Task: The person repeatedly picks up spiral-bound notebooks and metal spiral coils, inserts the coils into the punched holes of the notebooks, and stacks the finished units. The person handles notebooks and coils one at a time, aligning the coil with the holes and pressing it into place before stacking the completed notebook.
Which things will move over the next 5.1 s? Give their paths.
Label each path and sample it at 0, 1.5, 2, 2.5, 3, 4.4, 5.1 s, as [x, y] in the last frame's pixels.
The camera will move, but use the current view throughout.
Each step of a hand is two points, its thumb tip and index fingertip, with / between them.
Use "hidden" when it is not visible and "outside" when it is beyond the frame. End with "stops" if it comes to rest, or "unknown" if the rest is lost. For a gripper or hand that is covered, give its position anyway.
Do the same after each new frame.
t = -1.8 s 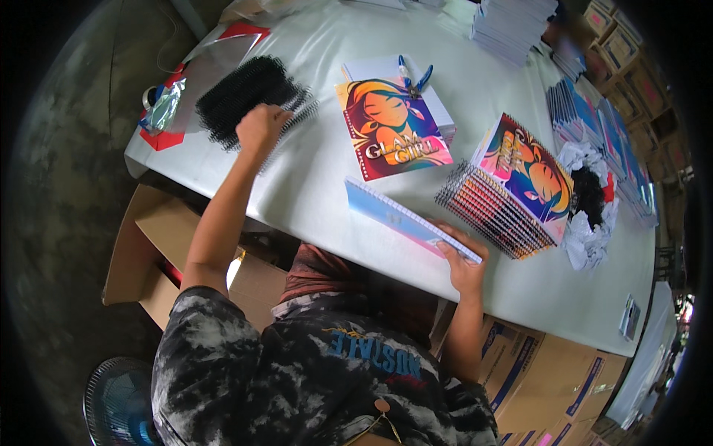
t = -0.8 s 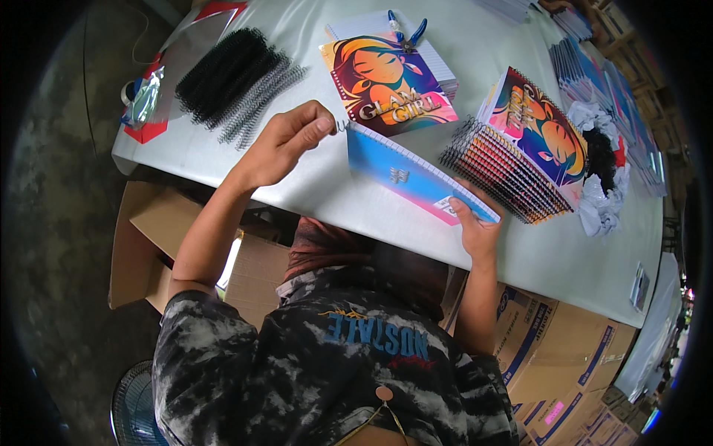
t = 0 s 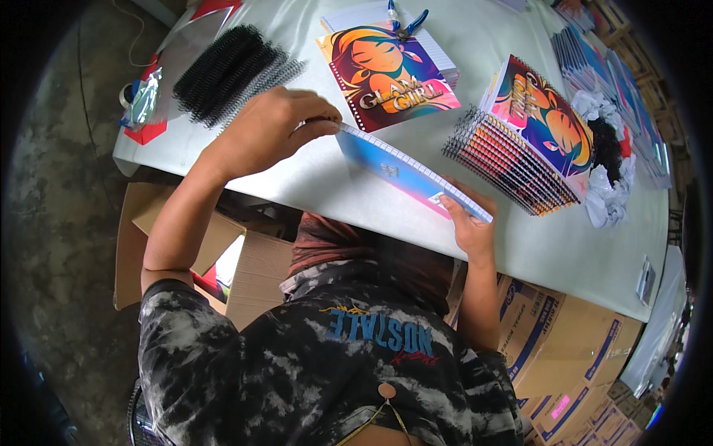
Glam Girl notebook: [410, 176] [366, 207] [347, 212] [358, 192] [358, 193] [341, 177] [349, 170]
black spiral coil: [332, 125] [280, 142] [280, 157] [265, 134] [305, 151] [313, 150] [328, 156]
left hand: [321, 145]/[335, 109] [336, 246]/[304, 170] [356, 243]/[338, 177] [355, 209]/[340, 141] [355, 268]/[354, 200] [352, 255]/[347, 192] [372, 262]/[373, 223]
right hand: [441, 199]/[438, 179] [388, 220]/[391, 199] [375, 228]/[372, 206] [382, 212]/[381, 182] [388, 200]/[375, 182] [375, 205]/[369, 182] [368, 213]/[370, 180]

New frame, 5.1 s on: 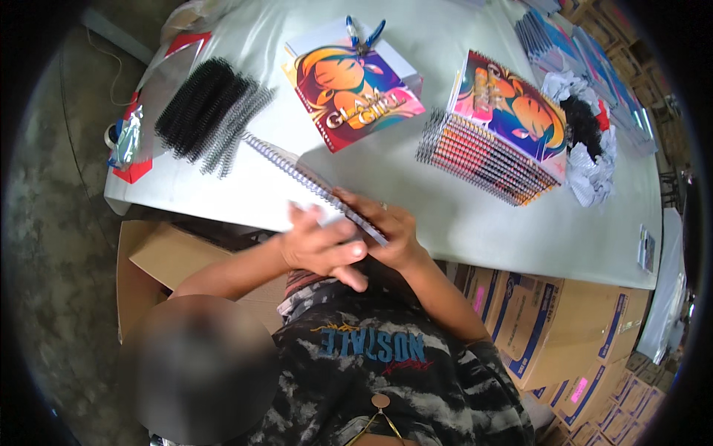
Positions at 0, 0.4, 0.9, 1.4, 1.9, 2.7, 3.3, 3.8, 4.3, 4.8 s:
Glam Girl notebook: [321, 190] [321, 205] [386, 235] [381, 229] [514, 110] stops
Glam Girl notebook: [351, 95] [351, 95] [351, 95] [351, 95] [351, 95] [360, 62] [328, 73] [359, 194] [375, 174] [376, 167]
black spiral coil: [301, 178] [288, 177] [404, 199] [418, 216] [504, 140] [498, 139] stops
left hand: [359, 276]/[350, 238] [380, 283]/[334, 195] [371, 189]/[378, 182] [372, 201]/[373, 181] [463, 90]/[450, 75] [337, 83]/[347, 57] [296, 89]/[307, 54] [321, 181]/[313, 164] [300, 172]/[311, 155] [230, 105]/[228, 104]
right hand: [346, 228]/[341, 196] [335, 267]/[331, 205] [399, 196]/[397, 189] [388, 206]/[399, 200] [552, 166]/[568, 163] [406, 170]/[412, 138] [357, 90]/[356, 69] [397, 209]/[396, 196] [415, 190]/[414, 173] [419, 187]/[418, 165]

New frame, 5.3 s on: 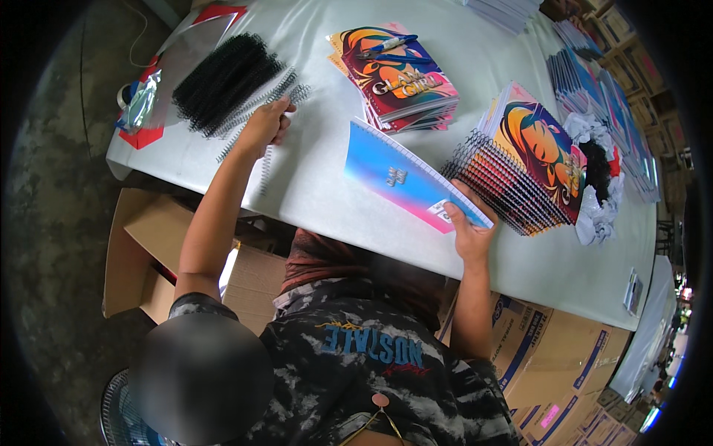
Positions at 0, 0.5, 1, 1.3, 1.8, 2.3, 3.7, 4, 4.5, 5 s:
Glam Girl notebook: [412, 178] [412, 179] [417, 180] [417, 184] [412, 193] [404, 202] [409, 200] [409, 200] [409, 203] [396, 225]
black spiral coil: [271, 145] [275, 138] [346, 129] [345, 126] [342, 136] [342, 148] [333, 151] [329, 143] [349, 144] [312, 155]
left hand: [287, 98]/[293, 112] [277, 87]/[288, 99] [343, 125]/[339, 139] [344, 125]/[338, 136] [353, 143]/[364, 113] [348, 158]/[352, 137] [334, 153]/[334, 143] [332, 138]/[323, 147] [360, 158]/[375, 107] [347, 258]/[352, 189]
right hand: [446, 203]/[449, 184] [445, 204]/[448, 185] [452, 203]/[456, 183] [449, 211]/[451, 191] [441, 216]/[442, 196] [434, 225]/[432, 209] [441, 220]/[439, 202] [441, 219]/[442, 202] [439, 227]/[435, 209] [413, 242]/[417, 226]

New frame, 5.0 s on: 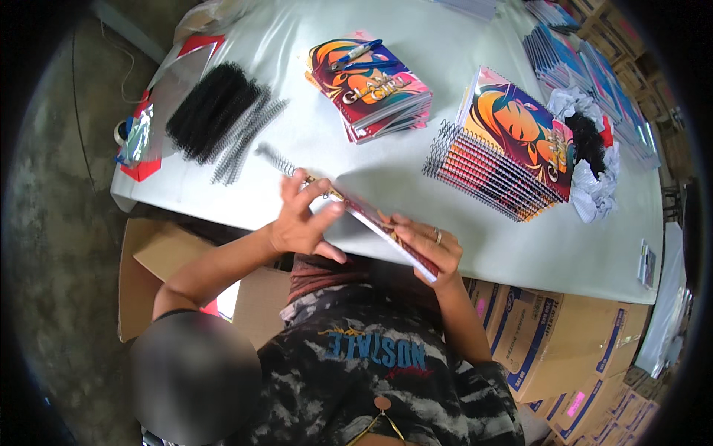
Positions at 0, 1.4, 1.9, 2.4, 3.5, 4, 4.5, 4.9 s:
Glam Girl notebook: [373, 226] [358, 223] [353, 202] [347, 192] [382, 255] [382, 239] [551, 114] [527, 127]
black spiral coil: [292, 171] hidden [320, 165] [322, 161] [399, 218] [415, 218] [494, 137] [533, 92]
left hand: [339, 264]/[330, 198] [349, 227]/[307, 141] [366, 277]/[371, 222] [374, 287]/[384, 225] [322, 221]/[335, 206] [364, 199]/[369, 187] [495, 47]/[464, 16] [479, 103]/[462, 105]
right hand: [397, 241]/[398, 225] [378, 234]/[374, 207] [383, 220]/[384, 195] [381, 229]/[379, 198] [372, 237]/[364, 182] [378, 211]/[397, 202] [624, 229]/[619, 197] [574, 181]/[569, 169]

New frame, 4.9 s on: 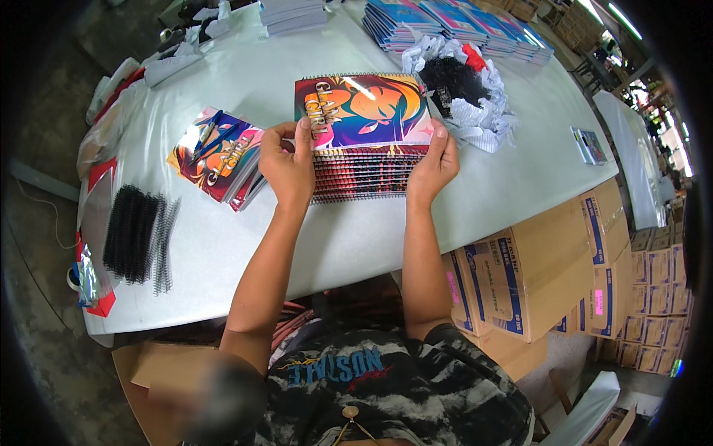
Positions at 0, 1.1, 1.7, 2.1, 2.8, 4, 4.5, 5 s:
Glam Girl notebook: [217, 153] [217, 153] [210, 154] [197, 192] [276, 248] [262, 232] [259, 237] [260, 241]
left hand: [308, 122]/[300, 131] [293, 129]/[294, 158] [244, 183]/[231, 166] [216, 217]/[216, 202] [250, 262]/[250, 249] [181, 230]/[188, 230] [189, 226]/[202, 249] [200, 244]/[199, 220]
right hand: [440, 129]/[434, 119] [436, 125]/[434, 117] [439, 151]/[457, 136] [269, 228]/[258, 185] [306, 239]/[298, 220] [311, 225]/[304, 206] [309, 232]/[299, 215] [308, 239]/[296, 225]

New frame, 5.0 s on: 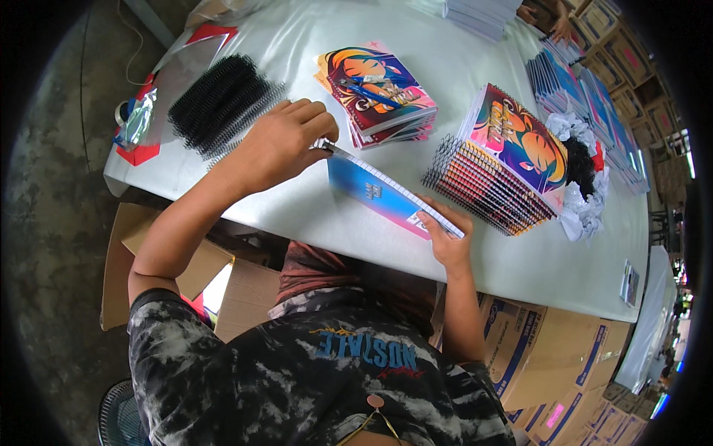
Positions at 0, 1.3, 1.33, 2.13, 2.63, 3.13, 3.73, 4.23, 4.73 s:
Glam Girl notebook: [390, 192] [361, 225] [365, 231] [350, 241] [342, 215] [347, 196] [339, 244] [338, 246] [425, 212]
black spiral coil: [315, 143] [269, 159] [277, 167] [289, 179] [292, 174] [333, 180] [364, 211] [378, 225] [426, 173]
left hand: [319, 154]/[333, 132] [321, 243]/[302, 180] [318, 248]/[302, 190] [323, 245]/[290, 191] [364, 282]/[368, 231] [365, 299]/[381, 251] [313, 224]/[321, 201] [333, 211]/[335, 206] [392, 183]/[388, 125]
right hand: [420, 216]/[418, 197] [372, 245]/[375, 222] [369, 248]/[371, 225] [347, 252]/[344, 229] [367, 234]/[361, 211] [356, 240]/[361, 206] [339, 253]/[345, 196] [350, 220]/[362, 215] [471, 208]/[491, 198]

